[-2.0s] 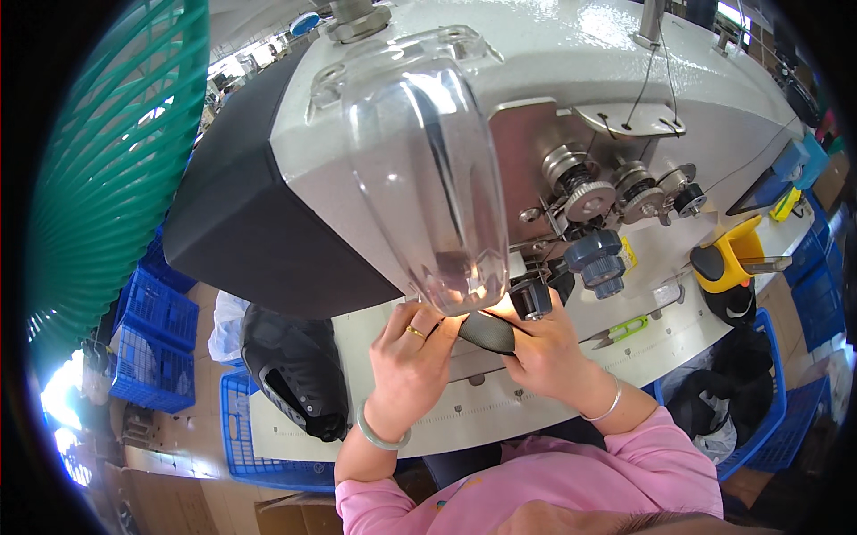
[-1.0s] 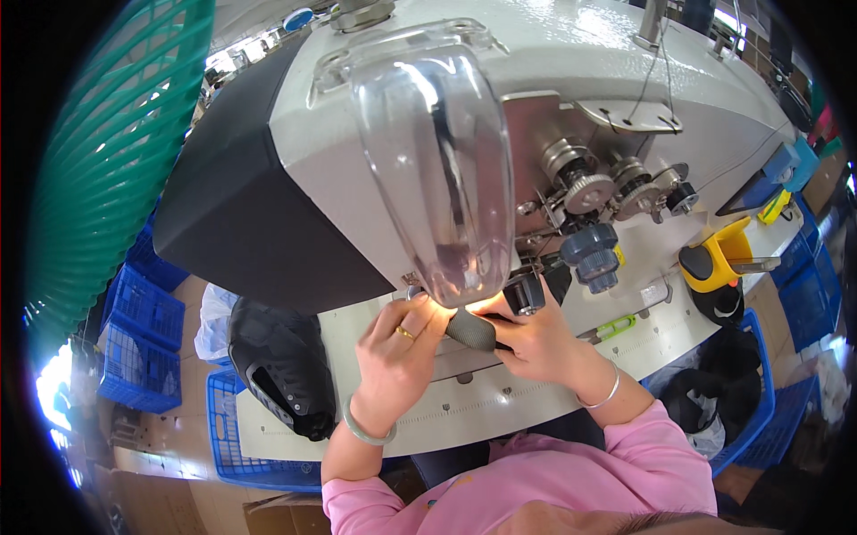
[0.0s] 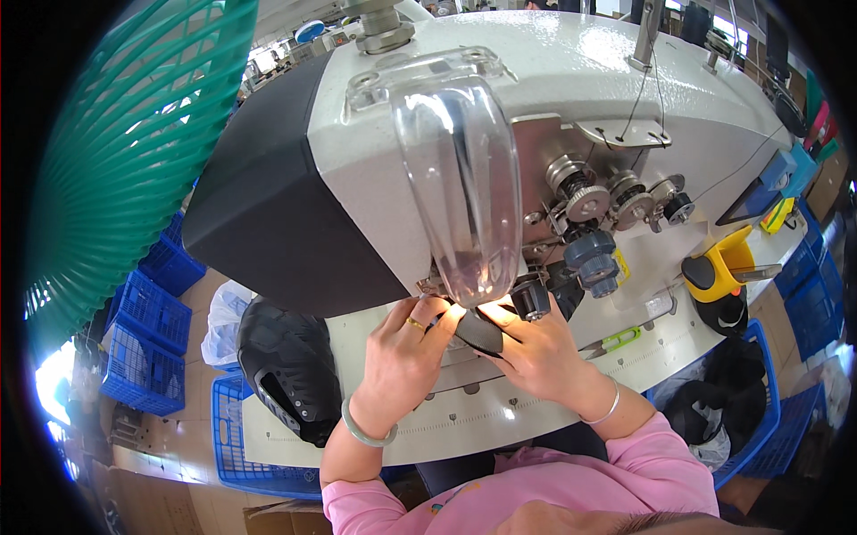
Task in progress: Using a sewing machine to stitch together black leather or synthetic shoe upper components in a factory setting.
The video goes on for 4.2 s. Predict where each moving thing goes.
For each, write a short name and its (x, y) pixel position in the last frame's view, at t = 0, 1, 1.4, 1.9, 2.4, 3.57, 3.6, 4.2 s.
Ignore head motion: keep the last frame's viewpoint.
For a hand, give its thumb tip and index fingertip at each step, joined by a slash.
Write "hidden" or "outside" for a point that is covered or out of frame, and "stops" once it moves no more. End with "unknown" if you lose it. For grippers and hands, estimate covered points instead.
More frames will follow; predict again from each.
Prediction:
black shoe upper with toe strip: (485, 329) (480, 324) (483, 332) (481, 325) (485, 321) (502, 328) stops
left hand: (435, 334)/(455, 313) (442, 313)/(447, 295) (434, 336)/(453, 321) (438, 337)/(452, 310) stops
right hand: (487, 349)/(479, 329) (474, 349)/(464, 322) (490, 353)/(487, 335) (493, 344)/(483, 324) (502, 344)/(478, 322) (501, 329)/(488, 296) stops

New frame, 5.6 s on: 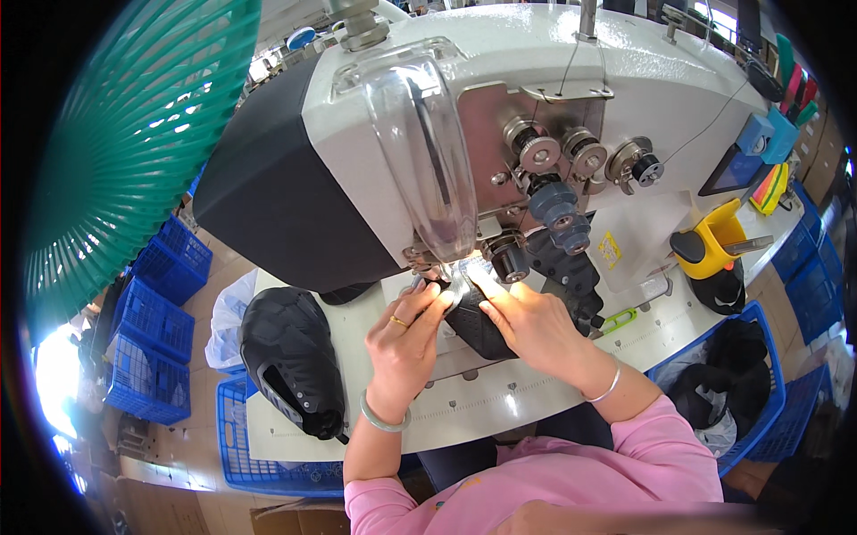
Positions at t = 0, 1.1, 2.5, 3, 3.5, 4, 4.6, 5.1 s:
black shoe upper with toe strip: (495, 310) (489, 298) (470, 286) (461, 279) (446, 273) (430, 273) (284, 304) (473, 404)
left hand: (437, 316)/(445, 299) (434, 306)/(442, 286) (410, 256)/(410, 261) (418, 268)/(429, 254) (412, 265)/(412, 253) (405, 254)/(405, 235) (250, 258)/(235, 252) (443, 352)/(434, 368)
right hand: (482, 312)/(479, 281) (472, 280)/(497, 265) (493, 307)/(483, 273) (491, 292)/(478, 273) (490, 275)/(477, 261) (492, 273)/(484, 265) (487, 305)/(466, 285) (461, 358)/(453, 356)

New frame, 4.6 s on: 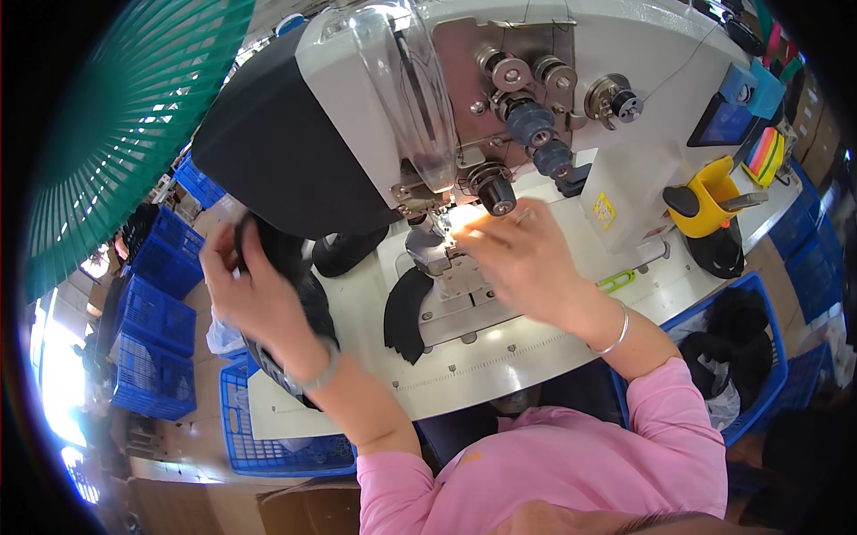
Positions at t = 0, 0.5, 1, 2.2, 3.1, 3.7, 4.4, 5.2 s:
black shoe upper with toe strip: (279, 267) (469, 361) (479, 369) (289, 314) stops
black shoe upper: (716, 253) (716, 253) (716, 253) (716, 253) (736, 283) (536, 364) (472, 266) (484, 267)
curved black leather strip: (404, 313) (404, 313) (404, 313) (404, 313) (404, 313) (421, 305) (419, 276) (430, 262)
left hand: (245, 225)/(231, 221) (441, 310)/(432, 329) (459, 310)/(474, 317) (244, 301)/(228, 296) (374, 298)/(372, 282) (422, 296)/(406, 263) (439, 296)/(418, 247) (441, 282)/(443, 258)
right hand: (483, 262)/(461, 241) (459, 317)/(451, 318) (478, 289)/(473, 323) (539, 347)/(526, 337) (771, 268)/(766, 244) (545, 339)/(519, 336) (513, 280)/(481, 269) (531, 274)/(486, 264)

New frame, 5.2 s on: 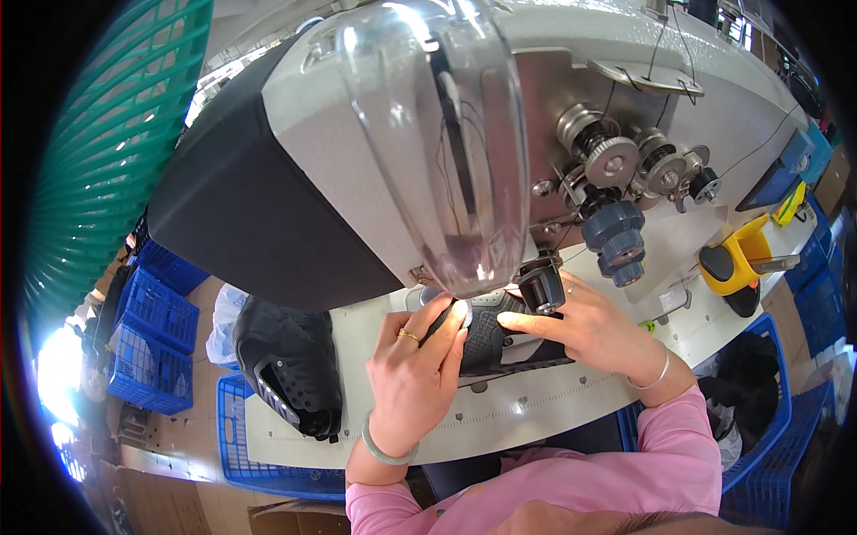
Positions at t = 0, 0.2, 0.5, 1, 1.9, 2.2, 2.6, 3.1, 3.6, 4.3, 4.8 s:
black shoe upper: (506, 334) (507, 331) (511, 324) (505, 335) (514, 315) (515, 331) (519, 335) (519, 333) (514, 322) (513, 313) (511, 310)
curved black leather strip: (449, 334) (445, 331) (447, 338) (437, 365) (445, 361) (431, 367) (438, 365) (445, 362) (474, 355) (489, 346) (496, 344)
left hand: (456, 336)/(459, 312) (457, 330)/(459, 307) (463, 333)/(464, 309) (451, 330)/(453, 310) (457, 316)/(458, 295) (442, 310)/(443, 294) (453, 321)/(454, 302) (434, 328)/(449, 297) (425, 342)/(457, 309) (441, 338)/(459, 307) (446, 334)/(462, 313)
right hand: (551, 330)/(505, 320) (557, 329)/(511, 315) (558, 311)/(511, 306) (550, 315)/(506, 309) (497, 343)/(492, 301) (499, 331)/(490, 296) (495, 336)/(487, 299) (502, 318)/(490, 290) (514, 300)/(510, 281) (519, 323)/(490, 313) (510, 347)/(497, 326)

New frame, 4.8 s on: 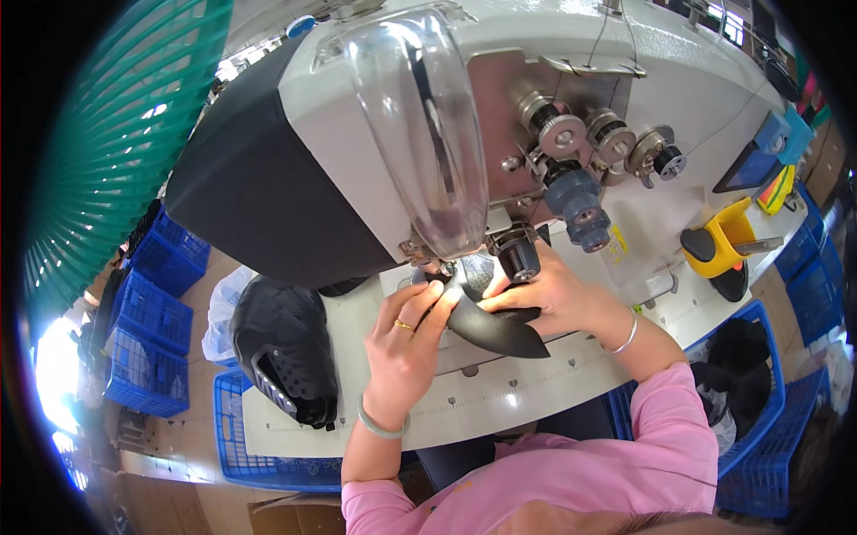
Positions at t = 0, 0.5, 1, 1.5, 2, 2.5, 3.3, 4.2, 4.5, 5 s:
black shoe upper: (493, 281) (497, 288) (503, 283) (501, 287) (499, 288) (498, 300) (494, 303) (496, 312) (490, 310) (491, 319)
curved black leather strip: (485, 326) (487, 321) (487, 318) (484, 311) (481, 313) (480, 305) (475, 315) (481, 316) (474, 315) (474, 310)
right hand: (499, 330)/(486, 309) (508, 318)/(491, 305) (501, 306)/(485, 296) (493, 304)/(473, 286) (501, 311)/(487, 294) (504, 320)/(474, 302) (496, 324)/(469, 298) (499, 330)/(474, 312) (489, 330)/(470, 305) (485, 339)/(467, 315)

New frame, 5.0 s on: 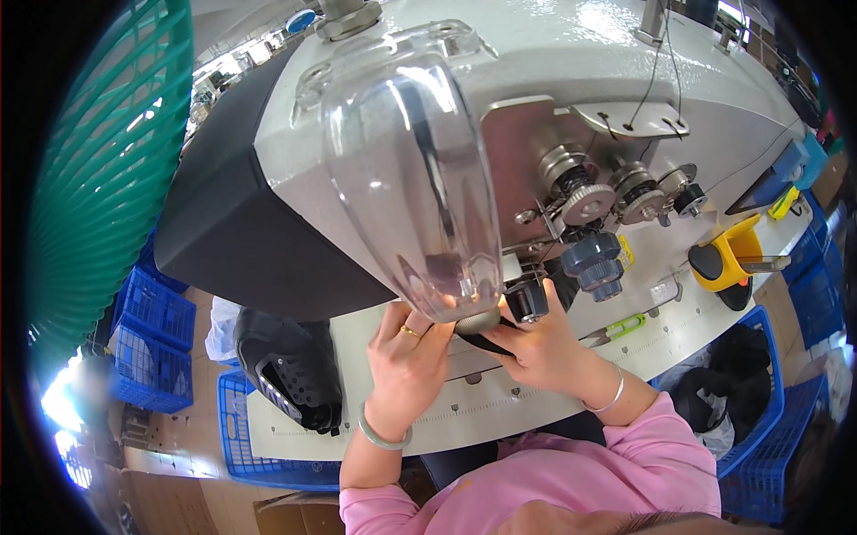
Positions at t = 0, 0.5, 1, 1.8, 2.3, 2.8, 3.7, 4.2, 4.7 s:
right hand: (488, 350)/(469, 328) (501, 340)/(474, 319) (481, 342)/(472, 321) (499, 342)/(473, 320) (498, 336)/(477, 317) (478, 339)/(472, 316) (503, 341)/(484, 322) (504, 334)/(483, 319) (503, 330)/(479, 312)

